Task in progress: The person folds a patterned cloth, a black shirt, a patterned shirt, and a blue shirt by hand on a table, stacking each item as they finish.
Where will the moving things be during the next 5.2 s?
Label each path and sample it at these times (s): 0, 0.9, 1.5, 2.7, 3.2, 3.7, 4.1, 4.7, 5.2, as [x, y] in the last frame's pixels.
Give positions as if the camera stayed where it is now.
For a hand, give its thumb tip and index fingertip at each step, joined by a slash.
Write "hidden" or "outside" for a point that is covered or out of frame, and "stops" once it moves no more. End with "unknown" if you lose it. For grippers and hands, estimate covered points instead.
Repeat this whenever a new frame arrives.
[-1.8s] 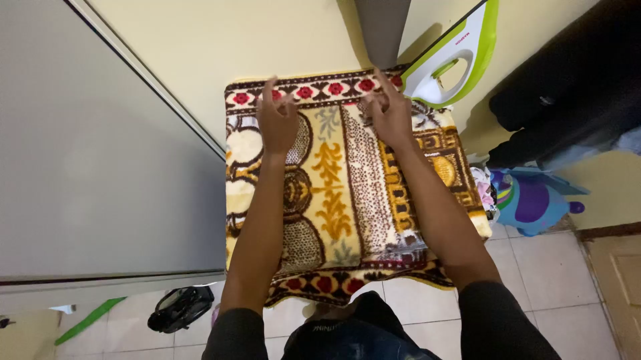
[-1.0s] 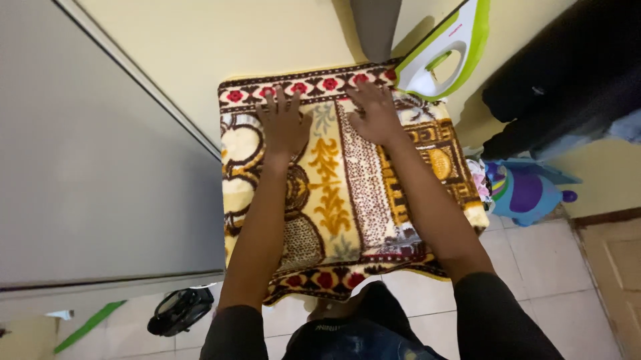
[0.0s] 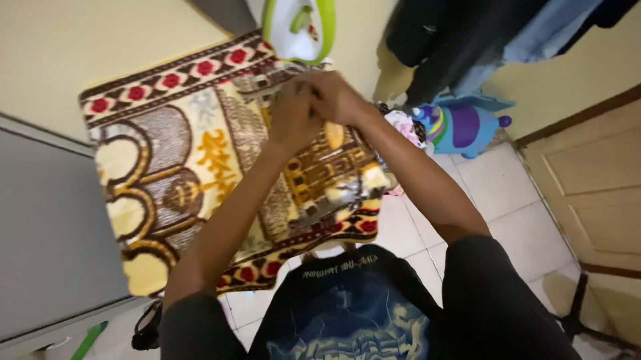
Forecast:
white cupcake-print garment with pink bow: [405, 127] [404, 130] [445, 120] [231, 143] [241, 129] [143, 75] [227, 147] [220, 147] [247, 156]
left hand: [320, 107]/[317, 89] [397, 77]/[396, 71] [410, 61]/[385, 95] [166, 121]/[167, 88] [165, 138]/[163, 132] [61, 110]/[50, 95] [153, 140]/[157, 136] [215, 226]/[220, 217] [168, 119]/[151, 116]
right hand: [310, 97]/[294, 79] [398, 149]/[398, 145] [477, 56]/[479, 72] [238, 114]/[238, 106] [250, 105]/[259, 93] [251, 72]/[245, 51] [258, 120]/[260, 106] [288, 186]/[288, 180] [255, 93]/[245, 82]

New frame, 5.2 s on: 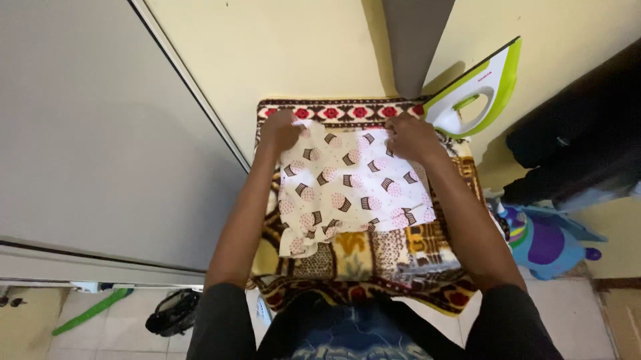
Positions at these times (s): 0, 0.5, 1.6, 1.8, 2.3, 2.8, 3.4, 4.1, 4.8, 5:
white cupcake-print garment with pink bow: [351, 182] [350, 175] [349, 187] [346, 178] [347, 169] [345, 167] [343, 160] [346, 157] stops
left hand: [304, 125]/[292, 117] [298, 122]/[286, 111] [284, 145]/[285, 151] [270, 133]/[274, 135] [296, 134]/[292, 120] [314, 169]/[318, 149] [296, 192]/[294, 192] [287, 152]/[290, 136] [282, 179]/[276, 155] [279, 181]/[277, 166]
right hand: [392, 136]/[387, 124] [401, 130]/[401, 121] [409, 149]/[420, 142] [410, 140]/[421, 135] [410, 134]/[411, 124] [390, 164]/[387, 153] [396, 196]/[400, 186] [410, 170]/[409, 164] [412, 155]/[420, 158] [413, 159]/[419, 160]

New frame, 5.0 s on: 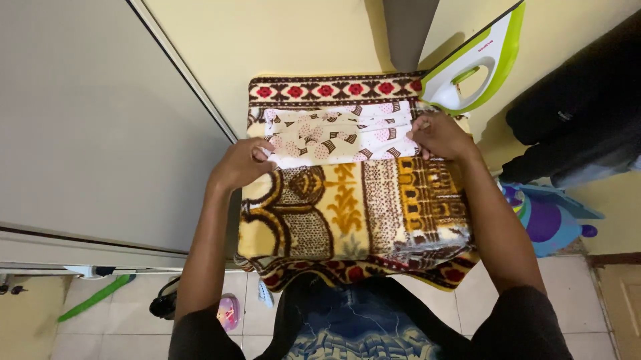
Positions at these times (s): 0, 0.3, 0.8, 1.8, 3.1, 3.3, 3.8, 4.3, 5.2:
white cupcake-print garment with pink bow: [340, 134] [340, 135] [339, 134] [352, 132] [330, 132] [329, 133] [342, 127] [336, 99] [332, 117]
left hand: [273, 163]/[271, 149] [270, 147]/[271, 138] [275, 134]/[272, 125] [332, 137]/[320, 113] [312, 116]/[309, 114] [311, 120]/[300, 109] [324, 113]/[326, 124] [274, 93]/[328, 91] [310, 104]/[317, 100]
right hand: [408, 135]/[414, 136] [408, 136]/[415, 141] [404, 132]/[415, 140] [418, 103]/[419, 104] [364, 115]/[376, 122] [356, 125]/[375, 140] [365, 112]/[368, 120] [337, 157]/[330, 143] [352, 107]/[349, 93]

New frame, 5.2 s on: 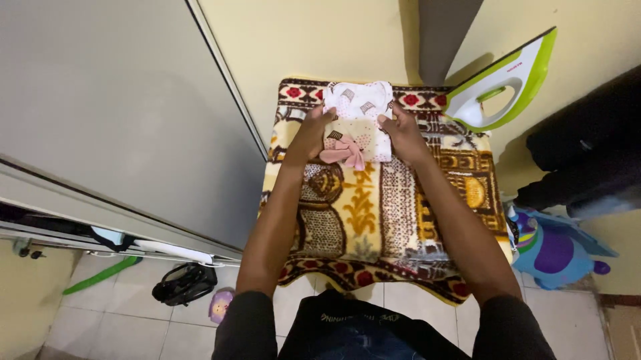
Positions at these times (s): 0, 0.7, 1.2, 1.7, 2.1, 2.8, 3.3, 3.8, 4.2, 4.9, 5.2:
white cupcake-print garment with pink bow: [357, 124] [312, 108] [310, 96] [307, 97] [316, 102] stops
left hand: [336, 110]/[342, 106] [292, 95]/[291, 89] [286, 77]/[284, 63] [316, 98]/[304, 80] [349, 94]/[349, 81] [355, 107]/[357, 89] [461, 179]/[480, 166] [575, 215]/[579, 203] [553, 209]/[549, 201] [549, 200]/[543, 190] [544, 195]/[538, 186]
right hand: [378, 117]/[376, 102] [338, 107]/[338, 90] [326, 101]/[330, 80] [322, 107]/[331, 78] [337, 96]/[332, 87] [366, 109]/[362, 89] [473, 201]/[468, 177] [536, 228]/[531, 226] [487, 254]/[487, 250] [485, 252]/[484, 244] [481, 252]/[480, 248]

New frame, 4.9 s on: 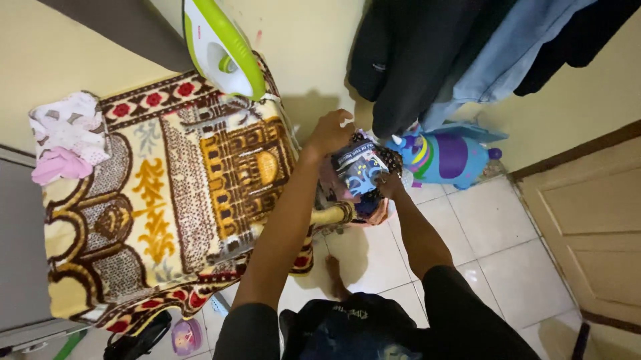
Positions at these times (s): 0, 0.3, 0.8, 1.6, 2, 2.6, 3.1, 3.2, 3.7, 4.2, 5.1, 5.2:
dark gray shirt with blue graphic: [361, 168] [359, 167] [346, 159] [299, 167] [234, 145] [64, 151] outside outside [36, 268] [46, 249] outside [24, 340]
left hand: [353, 123]/[349, 114] [349, 119]/[346, 112] [356, 118]/[353, 111] [328, 82]/[341, 93] [263, 75]/[267, 52] [78, 91]/[92, 52] outside outside [95, 177]/[95, 190] [48, 152]/[59, 149] outside outside
right hand: [376, 181]/[373, 174] [375, 182]/[375, 178] [368, 163]/[371, 162] [344, 117]/[351, 114] [329, 150]/[330, 147] [173, 76]/[166, 41] [49, 67]/[22, 14] [112, 76]/[93, 30] [238, 147]/[240, 127] [231, 119]/[234, 109] [234, 159]/[235, 151] [228, 141]/[224, 134]

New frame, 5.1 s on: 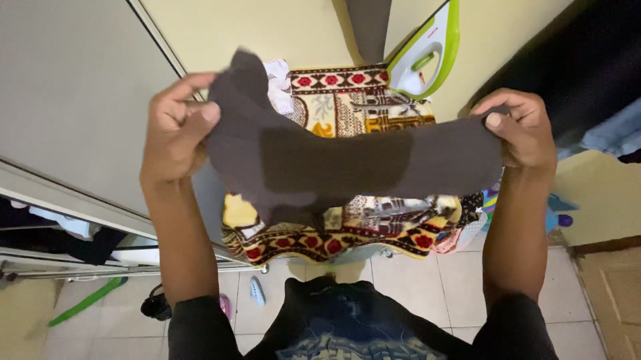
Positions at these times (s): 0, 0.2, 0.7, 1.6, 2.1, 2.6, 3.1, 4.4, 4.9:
dark gray shirt with blue graphic: [346, 165] [342, 184] [346, 182] [345, 196] [342, 176] [346, 175] [347, 165] [344, 153] [347, 149]
left hand: [221, 106]/[233, 83] [235, 89]/[240, 70] [290, 106]/[286, 108] [265, 144]/[264, 147] [268, 134]/[265, 123] [290, 153]/[294, 145] [280, 191]/[295, 167] [278, 169]/[272, 148] [311, 162]/[306, 134]
right hand: [481, 118]/[474, 115] [454, 110]/[447, 105] [412, 119]/[413, 115] [425, 143]/[427, 145] [405, 128]/[408, 119] [325, 250]/[293, 228] [311, 159]/[317, 159] [414, 159]/[424, 152] [412, 125]/[422, 128]

